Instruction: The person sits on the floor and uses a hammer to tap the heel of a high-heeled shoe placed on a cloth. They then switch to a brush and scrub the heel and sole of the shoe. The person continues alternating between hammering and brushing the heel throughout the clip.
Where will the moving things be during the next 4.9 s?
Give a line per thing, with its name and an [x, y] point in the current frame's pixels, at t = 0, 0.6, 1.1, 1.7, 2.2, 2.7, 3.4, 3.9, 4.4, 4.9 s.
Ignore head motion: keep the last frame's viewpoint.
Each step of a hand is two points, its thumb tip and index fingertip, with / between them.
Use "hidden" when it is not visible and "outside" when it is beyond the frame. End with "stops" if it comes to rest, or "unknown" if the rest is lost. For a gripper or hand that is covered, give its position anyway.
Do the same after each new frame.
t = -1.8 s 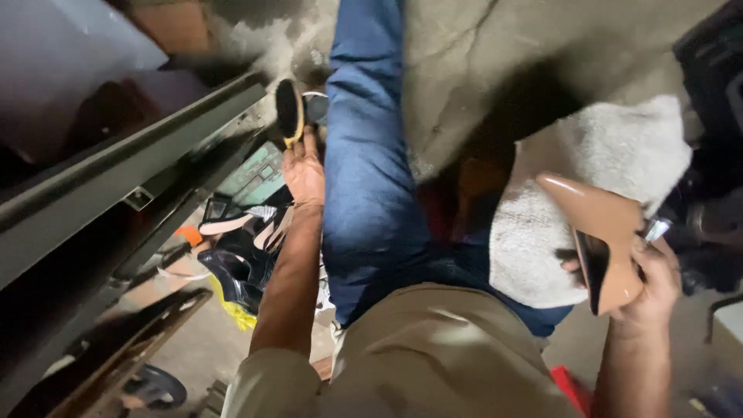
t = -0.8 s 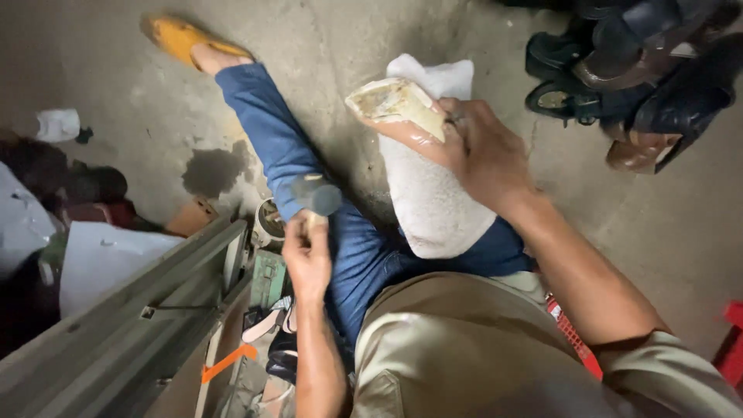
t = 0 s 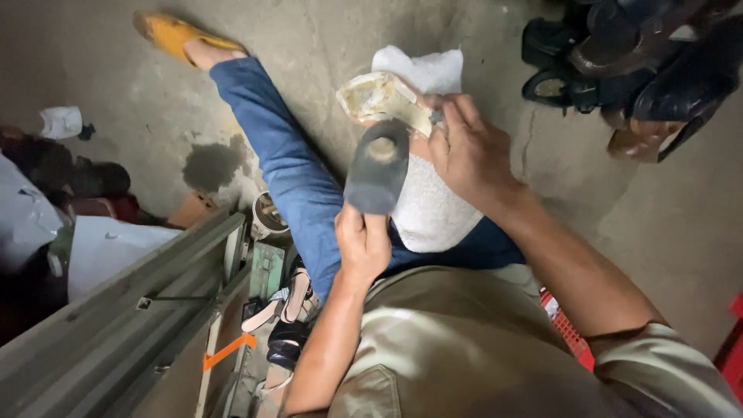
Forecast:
tan patent high-heeled pump with block heel: [389, 104] [432, 124] [441, 135] [437, 144] [541, 53] outside outside stops
rubber mallet with wooden handle: [376, 174] [358, 145] [328, 144] [336, 153] [293, 189] [305, 217] [334, 218] [294, 241] [311, 248] [311, 243]
left hand: [371, 198]/[382, 197] [363, 172]/[363, 192] [333, 165]/[354, 192] [340, 171]/[360, 201] [298, 206]/[312, 221] [319, 229]/[312, 226] [334, 232]/[327, 230] [301, 260]/[298, 269] [320, 259]/[304, 259] [256, 84]/[253, 87]
right hand: [439, 126]/[437, 114] [482, 128]/[476, 111] [495, 131]/[491, 112] [487, 151]/[484, 116] [571, 80]/[557, 86] [631, 5]/[653, 2] [511, 101]/[513, 79] [387, 78]/[381, 36] [201, 17]/outside unknown

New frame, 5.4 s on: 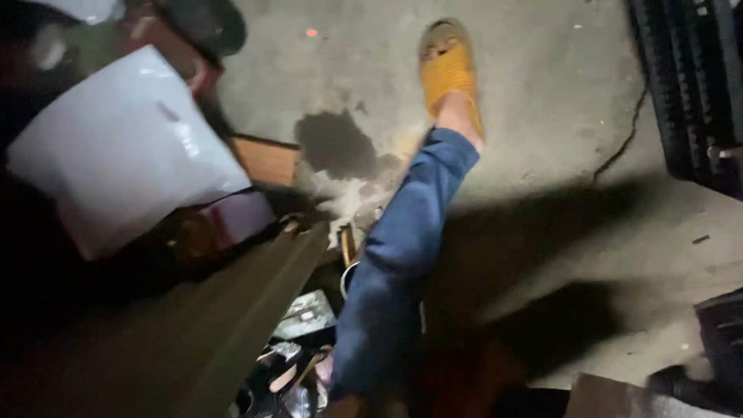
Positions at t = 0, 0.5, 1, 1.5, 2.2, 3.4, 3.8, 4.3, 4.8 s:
rubber mallet with wooden handle: [364, 349] [365, 340] [396, 365] outside outside outside outside outside outside
left hand: [447, 108]/[454, 122] [388, 315]/[383, 314] [400, 392]/[377, 381] outside outside outside outside outside outside

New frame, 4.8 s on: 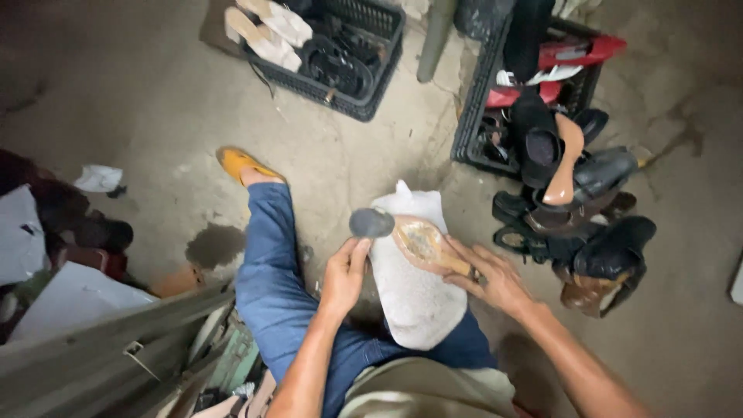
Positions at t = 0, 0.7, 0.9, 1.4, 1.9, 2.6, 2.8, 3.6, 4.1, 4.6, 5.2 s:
nude patent high-heeled shoe with thin dark heel: [430, 247] [419, 238] [414, 235] [410, 232] [412, 226] [412, 230] [407, 230] [386, 221] [417, 240] [419, 240] [415, 222]
rubber mallet with wooden handle: [370, 226] [344, 209] [362, 213] [371, 213] [391, 223] [396, 228] [378, 220] [393, 232] [383, 223] [339, 200] [349, 210]
left hand: [364, 238]/[370, 258] [345, 229]/[355, 242] [359, 228]/[365, 247] [359, 227]/[367, 235] [385, 241]/[378, 226] [386, 244]/[383, 229] [379, 244]/[385, 256] [382, 251]/[382, 242] [371, 238]/[377, 236] [344, 228]/[357, 242] [349, 233]/[362, 244]
right hand: [448, 276]/[446, 238] [435, 267]/[432, 226] [428, 264]/[428, 222] [412, 252]/[420, 209] [406, 249]/[419, 208] [410, 257]/[430, 239] [409, 255]/[431, 238] [406, 257]/[426, 234] [431, 270]/[447, 244] [439, 278]/[454, 251] [430, 260]/[455, 253]

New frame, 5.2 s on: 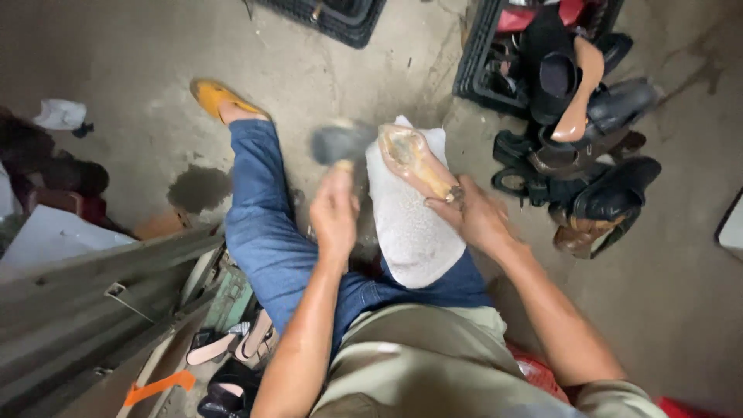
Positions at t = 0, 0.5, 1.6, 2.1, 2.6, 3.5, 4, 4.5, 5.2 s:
nude patent high-heeled shoe with thin dark heel: [416, 163] [418, 149] [410, 145] [407, 141] [408, 141] [425, 165] [428, 185] [431, 187] [425, 185]
rubber mallet with wooden handle: [344, 149] [375, 165] [377, 166] [389, 179] [388, 175] [391, 162] [368, 167] [387, 154] [347, 144]
left hand: [344, 174]/[358, 187] [372, 187]/[370, 177] [372, 197]/[371, 182] [383, 203]/[381, 190] [380, 206]/[378, 189] [382, 190]/[382, 177] [371, 199]/[382, 206] [380, 180]/[383, 170] [358, 172]/[359, 171]
right hand: [431, 204]/[456, 197] [421, 186]/[451, 186] [408, 183]/[431, 150] [410, 189]/[428, 144] [410, 192]/[428, 143] [427, 197]/[443, 158] [441, 222]/[454, 179] [435, 217]/[449, 169] [434, 219]/[443, 170]

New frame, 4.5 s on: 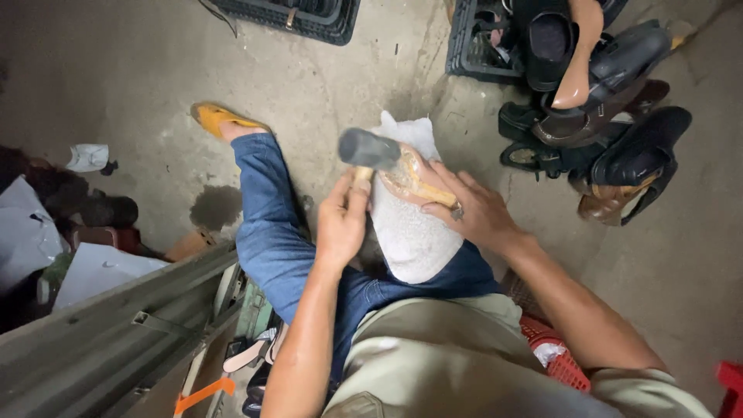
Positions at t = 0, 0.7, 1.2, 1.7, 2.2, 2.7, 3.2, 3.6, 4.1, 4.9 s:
nude patent high-heeled shoe with thin dark heel: [419, 180] [413, 179] [414, 181] [402, 170] [390, 161] [407, 166] [381, 159] [378, 162] [372, 159] [397, 162]
rubber mallet with wooden handle: [367, 154] [328, 148] [339, 156] [351, 151] [340, 152] [368, 160] [382, 173] [386, 162] [390, 162] [365, 160]
left hand: [363, 181]/[366, 170] [343, 175]/[346, 174] [338, 175]/[338, 168] [353, 170]/[352, 167] [355, 180]/[346, 166] [374, 185]/[359, 159] [374, 197]/[364, 174] [371, 187]/[372, 166] [369, 183]/[373, 162] [362, 190]/[359, 174]
right hand: [427, 210]/[435, 159] [426, 212]/[430, 160] [428, 211]/[431, 163] [408, 197]/[410, 147] [394, 183]/[398, 138] [409, 196]/[423, 148] [403, 196]/[414, 148] [395, 198]/[417, 131] [394, 197]/[415, 127] [392, 189]/[412, 133]

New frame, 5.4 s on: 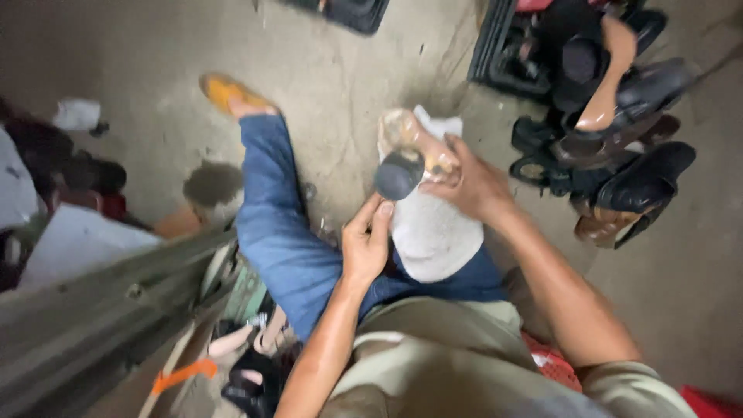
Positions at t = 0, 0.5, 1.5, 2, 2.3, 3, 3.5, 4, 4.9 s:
nude patent high-heeled shoe with thin dark heel: [418, 145] [430, 139] [428, 131] [448, 131] [429, 135] [451, 128] [448, 133] [435, 163] [414, 156]
rubber mallet with wooden handle: [397, 178] [324, 220] [326, 287] [312, 318] hidden hidden hidden hidden hidden
yellow-handled shoe brush: hidden hidden [305, 262] [297, 263] [290, 263] [277, 263] [250, 269] [318, 180] [427, 193]
left hand: [390, 210]/[385, 194] [332, 243]/[334, 227] [331, 283]/[335, 287] [320, 264]/[311, 266] [325, 265]/[324, 272] [279, 280]/[277, 273] [256, 291]/[249, 286] [306, 260]/[295, 258] [429, 222]/[414, 180]
right hand: [422, 190]/[447, 141] [430, 190]/[460, 150] [428, 180]/[445, 149] [443, 176]/[463, 141] [424, 168]/[439, 132] [451, 178]/[473, 143] [446, 182]/[478, 147] [446, 191]/[456, 155] [446, 188]/[449, 159]

